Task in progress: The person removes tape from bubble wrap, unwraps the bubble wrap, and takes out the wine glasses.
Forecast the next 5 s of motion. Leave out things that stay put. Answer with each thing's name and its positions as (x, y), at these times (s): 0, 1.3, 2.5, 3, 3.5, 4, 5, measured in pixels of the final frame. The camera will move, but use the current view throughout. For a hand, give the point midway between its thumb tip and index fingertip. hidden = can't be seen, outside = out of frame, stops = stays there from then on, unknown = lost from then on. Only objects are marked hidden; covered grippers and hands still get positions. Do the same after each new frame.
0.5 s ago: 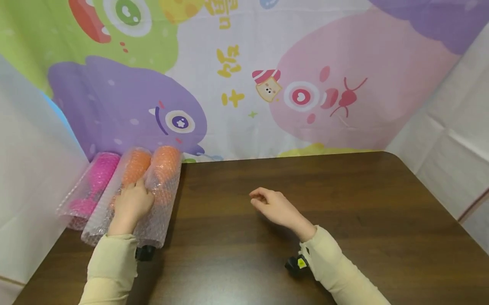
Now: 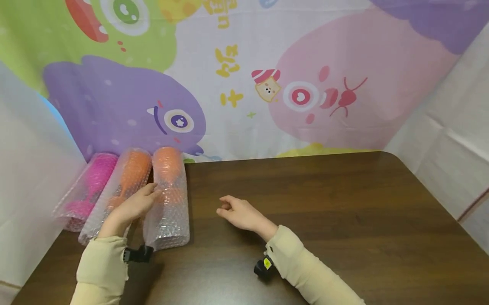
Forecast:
orange plastic wine glass: (169, 175) (192, 177) (239, 182) (251, 185) (255, 189) stops
clear bubble wrap sheet: (168, 200) (195, 203) (240, 213) (253, 219) (257, 223) stops
left hand: (161, 184) (185, 188) (231, 196) (243, 201) (246, 203) (248, 204) (238, 178)
right hand: (218, 201) (210, 201) (249, 194) (261, 198) (265, 202) (262, 184) (259, 186)

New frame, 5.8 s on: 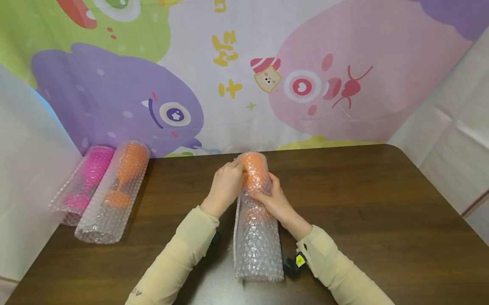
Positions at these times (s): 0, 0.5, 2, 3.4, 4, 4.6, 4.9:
clear bubble wrap sheet: (256, 219) (255, 220) (255, 219) (250, 221) (249, 221) stops
left hand: (242, 171) (239, 173) (238, 169) (229, 161) stops

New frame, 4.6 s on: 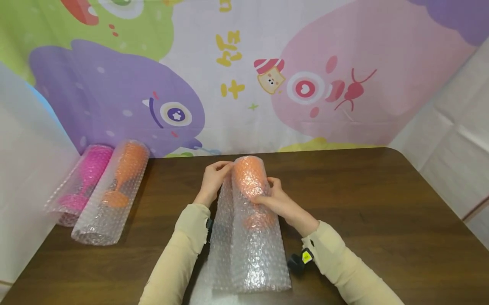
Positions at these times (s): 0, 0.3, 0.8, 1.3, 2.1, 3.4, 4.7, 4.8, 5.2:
left hand: (232, 163) (231, 163) (233, 162) (235, 162) (234, 162) (226, 167) (222, 170) stops
right hand: (258, 186) (259, 174) (244, 160) (237, 166) (242, 168) (247, 167) (251, 167) stops

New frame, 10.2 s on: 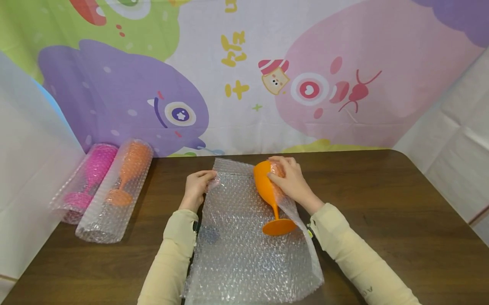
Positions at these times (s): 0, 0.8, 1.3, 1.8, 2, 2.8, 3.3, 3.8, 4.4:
orange plastic wine glass: (270, 194) (271, 195) (271, 195) (273, 195) (274, 195) (279, 196) (280, 196) (282, 196) (284, 196)
clear bubble wrap sheet: (251, 232) (252, 232) (253, 232) (253, 233) (254, 232) (257, 233) (262, 232) stops
right hand: (264, 166) (268, 167) (270, 168) (275, 169) (276, 169) (285, 169) (292, 170) (296, 173) (298, 174)

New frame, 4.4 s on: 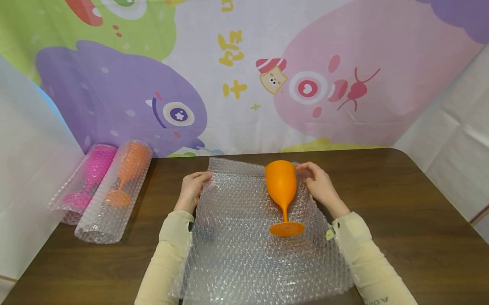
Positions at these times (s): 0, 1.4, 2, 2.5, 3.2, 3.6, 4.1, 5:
left hand: (211, 173) (209, 173) (208, 174) (210, 172) (202, 179) (198, 182) (201, 184) (203, 188)
right hand: (297, 173) (303, 171) (305, 170) (304, 172) (308, 170) (308, 160) (295, 154) (276, 174)

